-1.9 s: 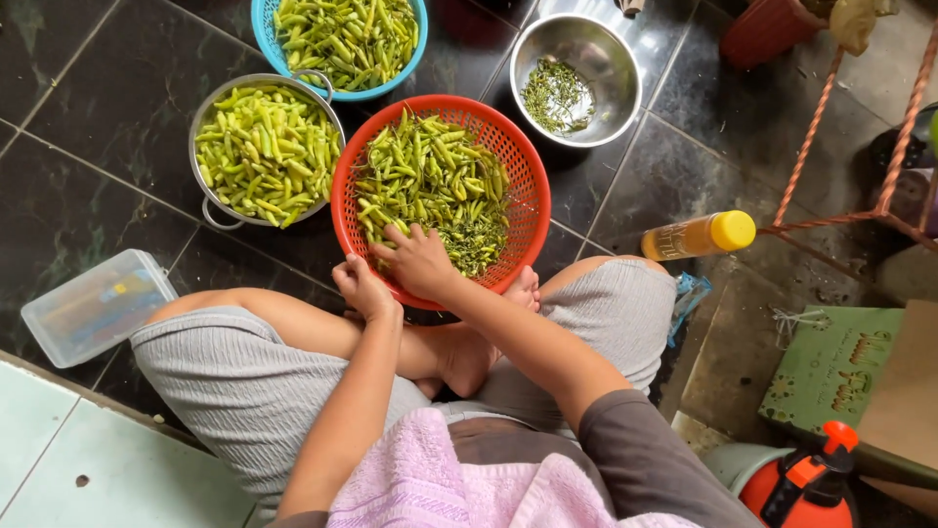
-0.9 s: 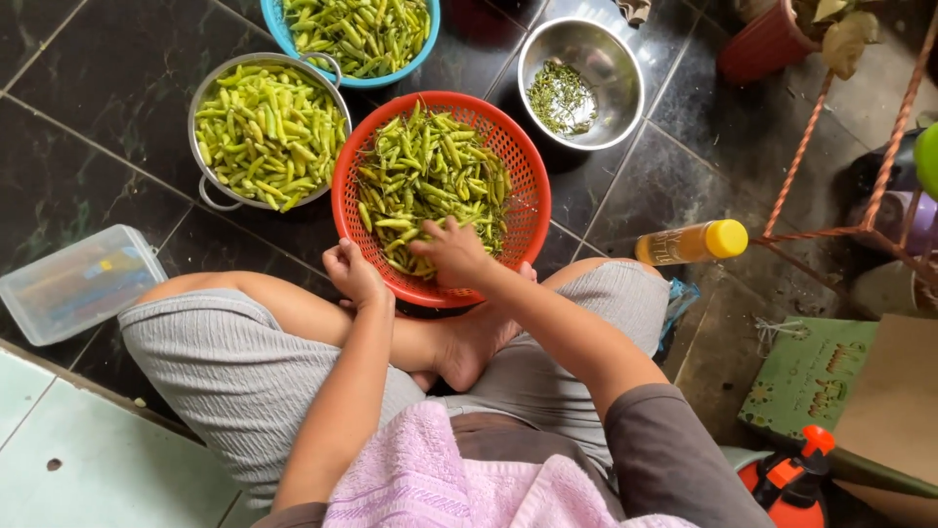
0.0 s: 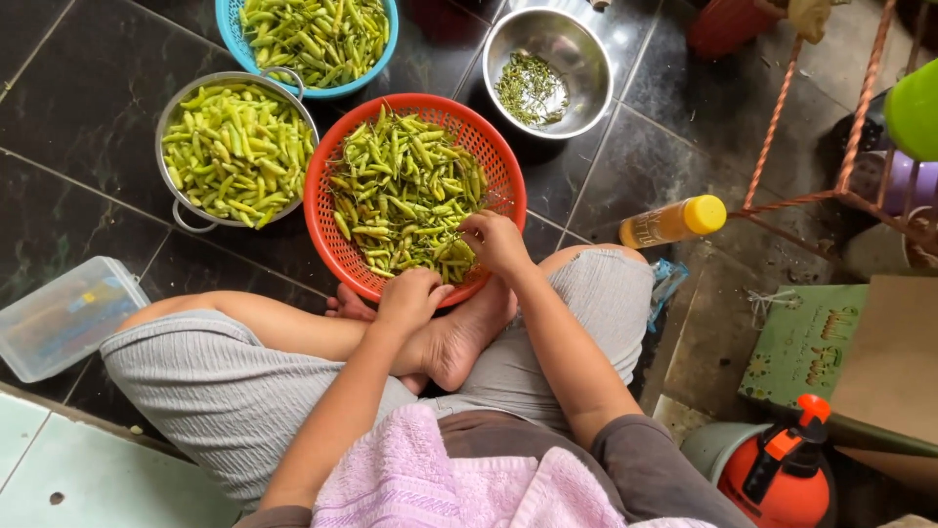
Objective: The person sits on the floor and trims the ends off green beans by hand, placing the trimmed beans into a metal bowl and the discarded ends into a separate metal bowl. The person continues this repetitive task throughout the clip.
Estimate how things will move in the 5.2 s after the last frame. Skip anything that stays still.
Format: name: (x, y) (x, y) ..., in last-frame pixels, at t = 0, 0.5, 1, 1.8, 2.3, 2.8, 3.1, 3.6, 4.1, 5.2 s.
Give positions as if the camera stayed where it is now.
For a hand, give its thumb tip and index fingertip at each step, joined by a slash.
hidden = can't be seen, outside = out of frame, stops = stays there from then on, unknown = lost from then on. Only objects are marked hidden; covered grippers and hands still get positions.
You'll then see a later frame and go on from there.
handful of green beans: hidden hidden (430, 258) (426, 251) (409, 244) (417, 258) (391, 244) (414, 244) (411, 255) (391, 246)
left hand: (448, 288)/(438, 290) (431, 275)/(423, 257) (440, 259)/(438, 247) (436, 254)/(443, 245) (427, 241)/(421, 235) (438, 265)/(433, 258) (393, 225)/(404, 217) (432, 239)/(427, 232) (413, 231)/(416, 230) (406, 228)/(398, 230)
right hand: (462, 235)/(458, 230) (447, 251)/(450, 245) (442, 246)/(447, 246) (448, 230)/(447, 237) (435, 244)/(445, 236) (431, 244)/(437, 253) (445, 275)/(437, 265) (431, 236)/(433, 229) (454, 240)/(470, 238) (424, 242)/(440, 242)

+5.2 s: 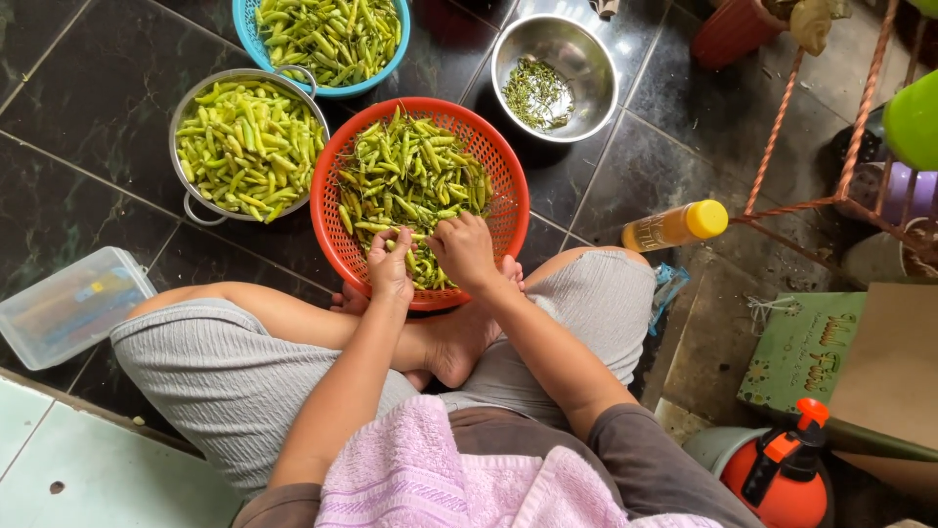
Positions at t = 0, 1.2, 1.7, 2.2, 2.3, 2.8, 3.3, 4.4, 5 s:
handful of green beans: (393, 245) (410, 245) (369, 237) (402, 233) (404, 235) (362, 219) (205, 95) (310, 256) (286, 243)
left hand: (407, 227)/(399, 229) (433, 249)/(426, 243) (371, 211)/(368, 203) (427, 230)/(418, 224) (431, 238)/(424, 232) (363, 190)/(366, 183) (209, 87)/(213, 79) (306, 260)/(284, 258) (316, 262)/(304, 223)
right hand: (426, 241)/(441, 242) (425, 225)/(427, 233) (399, 253)/(401, 240) (421, 217)/(425, 219) (425, 225)/(429, 232) (443, 222)/(441, 205) (462, 212)/(457, 204) (442, 227)/(447, 221) (441, 231)/(446, 223)

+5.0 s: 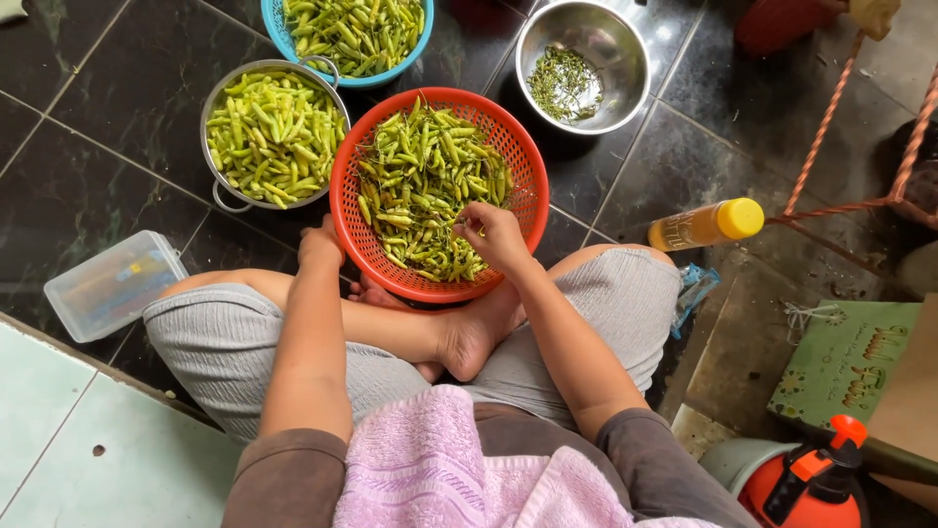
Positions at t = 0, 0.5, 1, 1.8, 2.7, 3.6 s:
two-handled metal pot of green beans: (276, 135) (276, 135) (276, 135) (274, 136) (238, 173) (238, 173)
handful of green beans: (306, 236) (284, 225) (279, 90) hidden hidden hidden
left hand: (336, 255)/(326, 216) (291, 207)/(298, 215) (296, 96)/(287, 84) (270, 203)/(263, 205) (442, 223)/(435, 209) (436, 237)/(434, 235)
right hand: (455, 229)/(460, 221) (459, 226)/(465, 219) (458, 226)/(463, 221) (462, 224)/(467, 219) (452, 221)/(455, 213) (473, 245)/(476, 241)

